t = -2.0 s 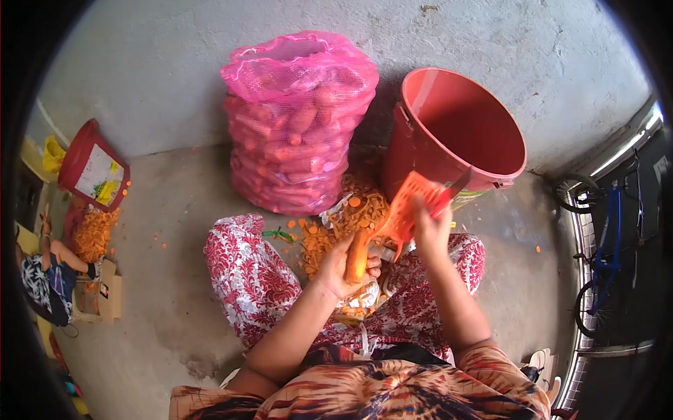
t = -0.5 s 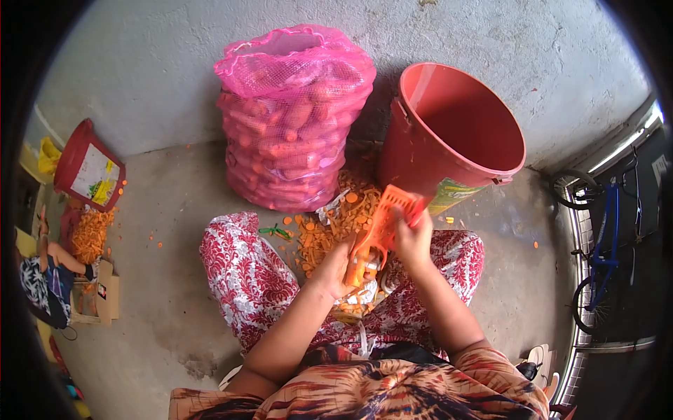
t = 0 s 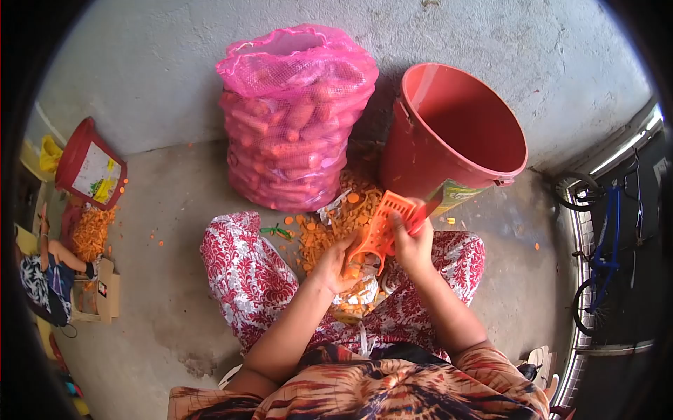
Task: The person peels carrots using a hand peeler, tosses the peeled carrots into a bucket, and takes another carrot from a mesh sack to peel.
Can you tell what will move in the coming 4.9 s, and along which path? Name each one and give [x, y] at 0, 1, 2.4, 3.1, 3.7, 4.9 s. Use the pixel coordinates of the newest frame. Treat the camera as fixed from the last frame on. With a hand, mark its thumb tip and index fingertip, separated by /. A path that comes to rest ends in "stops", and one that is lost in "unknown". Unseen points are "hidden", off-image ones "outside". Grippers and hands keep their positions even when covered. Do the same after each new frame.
orange plastic peeler: [383, 227] [396, 212] [396, 202] [421, 205] [428, 208] [428, 211]
red-handled knife: [424, 211] [435, 199] [437, 192] [478, 194] [487, 200] [490, 206]
slender carrot: [354, 262] [354, 253] [358, 234] [379, 240] [383, 245] [383, 245]
left hand: [353, 231]/[371, 235] [350, 231]/[367, 238] [335, 216]/[366, 210] [352, 215]/[384, 211] [356, 219]/[394, 213] [362, 220]/[396, 216]
right hand: [393, 212]/[398, 206] [405, 198]/[410, 194] [412, 186]/[411, 184] [442, 185]/[442, 178] [450, 190]/[450, 180] [452, 193]/[454, 182]

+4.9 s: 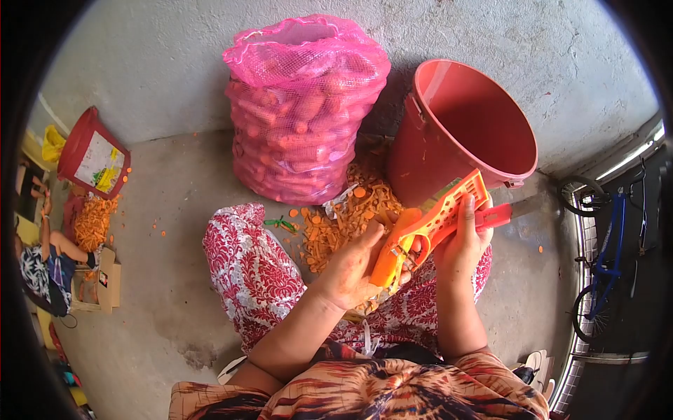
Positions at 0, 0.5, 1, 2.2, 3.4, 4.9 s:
orange plastic peeler: [443, 213] [443, 214] [442, 214] [383, 255] [365, 262] [357, 258]
red-handled knife: [506, 212] [506, 214] [506, 214] [389, 226] [368, 238] [362, 236]
slender carrot: [395, 248] [395, 250] [395, 249] [333, 228] [337, 231] [337, 215]
left hand: [374, 221]/[410, 218] [385, 233]/[402, 222] [388, 231]/[406, 215] [337, 233]/[332, 219] [346, 236]/[338, 227] [339, 221]/[332, 213]
right hand: [469, 197]/[470, 185] [469, 197]/[468, 186] [469, 196]/[468, 189] [386, 235]/[381, 228] [364, 249]/[363, 253] [356, 247]/[358, 244]

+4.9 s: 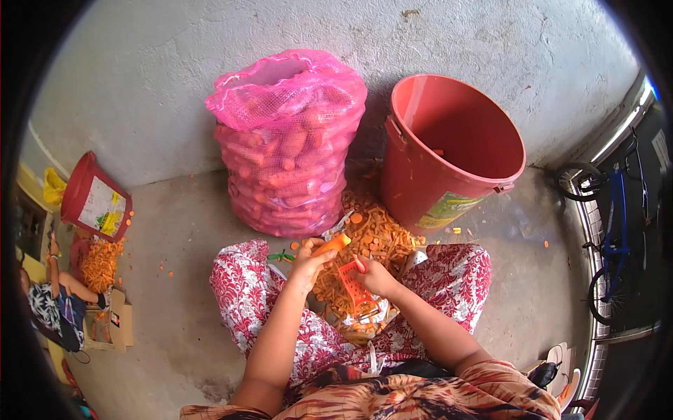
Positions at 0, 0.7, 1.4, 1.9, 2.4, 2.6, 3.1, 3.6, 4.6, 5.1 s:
orange plastic peeler: [355, 285] [360, 293] [362, 298] [368, 300] [372, 308] [369, 307] [368, 311] [366, 311] [375, 247] [342, 237]
red-handled knife: [357, 262] [353, 265] [352, 270] [356, 276] [348, 286] [345, 286] [346, 292] [341, 291] [355, 227] [342, 227]
slender carrot: [330, 246] [330, 254] [334, 260] [339, 263] [477, 122] hidden hidden hidden hidden hidden
left hand: [333, 252]/[326, 244] [339, 264]/[333, 249] [335, 266]/[333, 252] [352, 274]/[346, 261] [406, 74]/[440, 91] [392, 107]/[444, 124] [380, 150]/[373, 197] [319, 169]/[313, 205] [266, 163]/[291, 152] [273, 173]/[295, 165]
right hand: [352, 274]/[355, 270] [359, 279]/[359, 271] [356, 279]/[355, 272] [361, 285]/[365, 284] [359, 293]/[363, 295] [357, 294]/[361, 295] [352, 297]/[356, 296] [347, 295]/[351, 291] [361, 231]/[366, 227] [339, 231]/[341, 218]

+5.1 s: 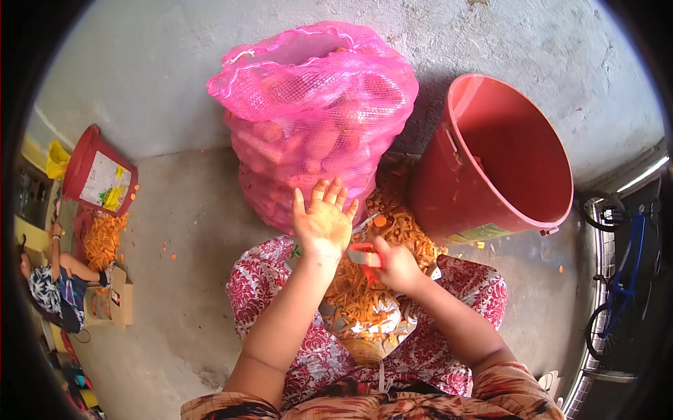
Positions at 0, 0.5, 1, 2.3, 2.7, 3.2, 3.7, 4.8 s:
orange plastic peeler: [371, 271] [376, 259] [393, 290] [391, 282] [391, 279] [390, 276] [390, 278] [400, 239]
red-handled knife: [372, 258] [375, 232] [365, 266] [360, 256] [363, 254] [361, 252] [374, 250] [444, 220]
thick carrot: hidden hidden hidden hidden hidden [295, 62] [324, 170] [376, 261]
left hand: [294, 190]/[325, 182] [305, 190]/[333, 185] [320, 58]/[316, 47] [285, 62]/[280, 67] [280, 83]/[273, 74] [295, 58]/[294, 59] [318, 203]/[303, 166] [374, 237]/[396, 244]
right hand: [368, 263]/[373, 248] [378, 246]/[383, 235] [378, 272]/[381, 269] [374, 260]/[377, 257] [369, 257]/[378, 256] [372, 256]/[376, 251] [382, 261]/[382, 251] [414, 221]/[417, 215]

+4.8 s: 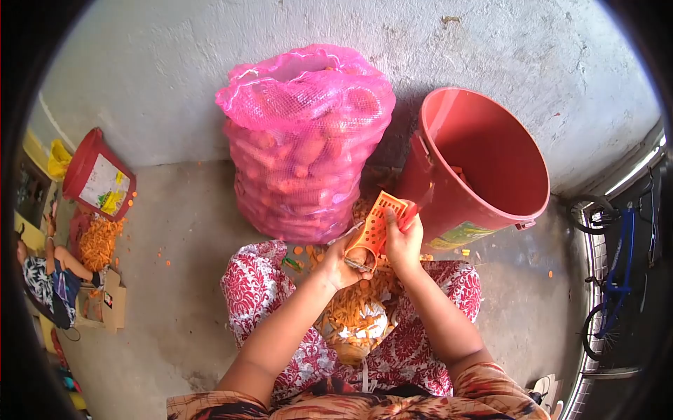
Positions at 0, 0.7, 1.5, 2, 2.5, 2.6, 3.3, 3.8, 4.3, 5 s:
orange plastic peeler: [376, 226] [397, 216] [384, 220] [421, 205] [373, 231] [374, 232] [372, 233] [420, 202] [373, 230] [376, 229]
red-handled knife: [415, 208] [439, 206] [421, 207] [467, 195] [414, 222] [410, 220] [413, 218] [454, 192] [412, 214] [418, 213]
thick carrot: [356, 248] [360, 246] [358, 256] [359, 255] [354, 258] [355, 258] [352, 259] [361, 262] [356, 255] [353, 252]
left hand: [354, 226]/[374, 233] [356, 233]/[376, 242] [351, 232]/[370, 247] [351, 236]/[368, 255] [351, 236]/[370, 234] [355, 236]/[371, 236] [351, 233]/[370, 234] [357, 244]/[375, 252] [350, 233]/[371, 236] [348, 230]/[366, 230]
right hand: [388, 210]/[391, 205] [411, 203]/[416, 199] [395, 206]/[397, 203] [444, 189]/[446, 186] [384, 217]/[388, 213] [385, 215]/[389, 213] [382, 217]/[387, 214] [441, 185]/[441, 188] [382, 215]/[385, 212] [387, 211]/[391, 210]

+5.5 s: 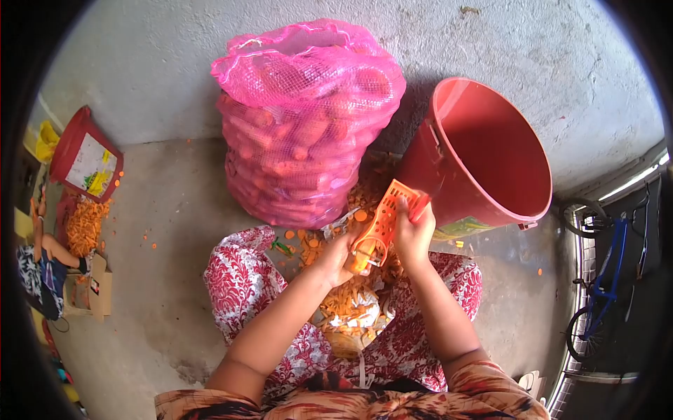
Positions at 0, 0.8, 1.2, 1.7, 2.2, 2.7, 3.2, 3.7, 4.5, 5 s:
orange plastic peeler: [386, 217] [382, 221] [374, 226] [436, 198] [393, 215] [388, 221] [374, 232] [389, 223] [388, 221] [425, 197]
red-handled knife: [425, 202] [428, 203] [416, 209] [481, 191] [432, 203] [435, 207] [415, 214] [434, 210] [433, 207] [467, 191]
left hand: [358, 228]/[375, 235] [349, 222]/[369, 228] [351, 221]/[373, 223] [355, 229]/[373, 247] [360, 242]/[376, 254] [352, 229]/[371, 231] [355, 227]/[375, 232] [347, 224]/[363, 227] [353, 235]/[371, 241] [356, 242]/[373, 255]
right hand: [400, 199]/[405, 199] [398, 201]/[399, 198] [386, 208]/[388, 206] [462, 179]/[459, 183] [407, 199]/[410, 199] [402, 202]/[405, 201] [386, 216]/[391, 211] [404, 205]/[408, 202] [401, 203]/[405, 200] [452, 180]/[454, 181]

